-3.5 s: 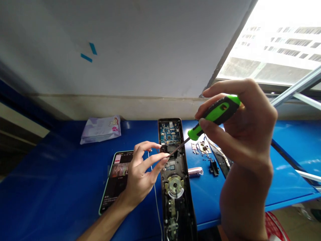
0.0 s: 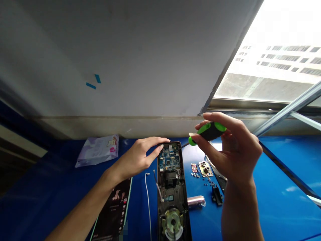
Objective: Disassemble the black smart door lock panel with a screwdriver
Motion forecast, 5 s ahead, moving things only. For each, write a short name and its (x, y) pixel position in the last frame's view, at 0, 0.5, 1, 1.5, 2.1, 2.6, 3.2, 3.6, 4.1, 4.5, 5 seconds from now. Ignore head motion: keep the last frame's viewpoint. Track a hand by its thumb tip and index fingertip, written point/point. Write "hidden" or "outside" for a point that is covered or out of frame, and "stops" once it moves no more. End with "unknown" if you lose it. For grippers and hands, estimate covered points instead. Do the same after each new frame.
green and black screwdriver: (202, 135) (203, 136) (202, 137) (203, 143) (207, 140) (208, 143) (208, 142) (209, 143) (210, 144) (212, 146) (212, 147)
left hand: (164, 147)/(171, 141) (163, 151)/(173, 146) (161, 154)/(173, 149) (161, 154)/(174, 149) (165, 156)/(172, 151) stops
right hand: (193, 139)/(203, 116) (189, 136)/(203, 123) (192, 133)/(198, 127) (197, 137)/(198, 127) (200, 138)/(204, 129) (200, 137)/(204, 136) (201, 140)/(201, 120) (204, 142)/(201, 126) (203, 140)/(201, 126) (206, 142)/(202, 123) (202, 140)/(201, 132)

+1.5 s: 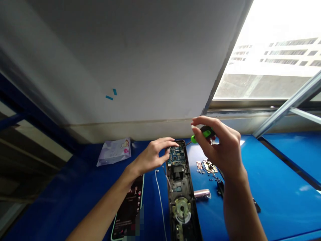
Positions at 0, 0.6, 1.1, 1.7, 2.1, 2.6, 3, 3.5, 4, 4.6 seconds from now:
green and black screwdriver: (200, 136) (203, 133) (204, 136) (203, 135) (205, 135) (205, 136) (206, 137) (206, 138) (205, 138) (203, 137)
right hand: (195, 132)/(195, 124) (198, 132)/(200, 125) (198, 132)/(200, 131) (199, 134)/(197, 119) (201, 135)/(197, 123) (200, 133)/(197, 123) (202, 135)/(197, 121) (200, 134)/(198, 127) (201, 135)/(196, 124) (201, 137)/(197, 127)

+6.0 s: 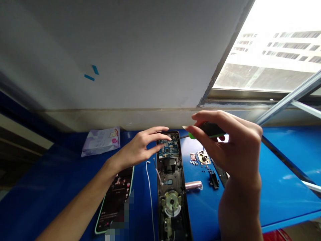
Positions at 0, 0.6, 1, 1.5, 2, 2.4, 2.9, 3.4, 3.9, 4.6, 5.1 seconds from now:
green and black screwdriver: (202, 132) (201, 130) (200, 126) (219, 125) (241, 128) (244, 139) (243, 130) (193, 121) (176, 124) (170, 127) (164, 132)
left hand: (163, 145)/(170, 141) (164, 145)/(170, 141) (164, 145)/(170, 141) (170, 151)/(172, 144) (186, 149)/(186, 153) (193, 153)/(194, 161) (181, 138)/(187, 140) (155, 136)/(164, 135) (154, 138)/(163, 138) (153, 140)/(163, 138) (154, 145)/(163, 140)
right hand: (192, 128)/(192, 122) (198, 127)/(193, 112) (199, 127)/(194, 110) (214, 124)/(223, 112) (234, 131)/(239, 111) (240, 139)/(235, 125) (236, 134)/(242, 112) (185, 124)/(199, 102) (171, 129)/(179, 101) (166, 134)/(168, 107) (162, 138)/(158, 109)

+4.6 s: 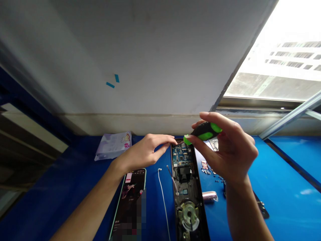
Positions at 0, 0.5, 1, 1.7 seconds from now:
green and black screwdriver: (199, 134) (196, 139) (195, 139) (194, 133)
left hand: (171, 146)/(179, 144) (172, 151)/(180, 146) (177, 158)/(181, 142) (179, 159)/(182, 141)
right hand: (190, 140)/(202, 115) (190, 145)/(196, 117) (188, 142)/(185, 131) (180, 131)/(177, 125)

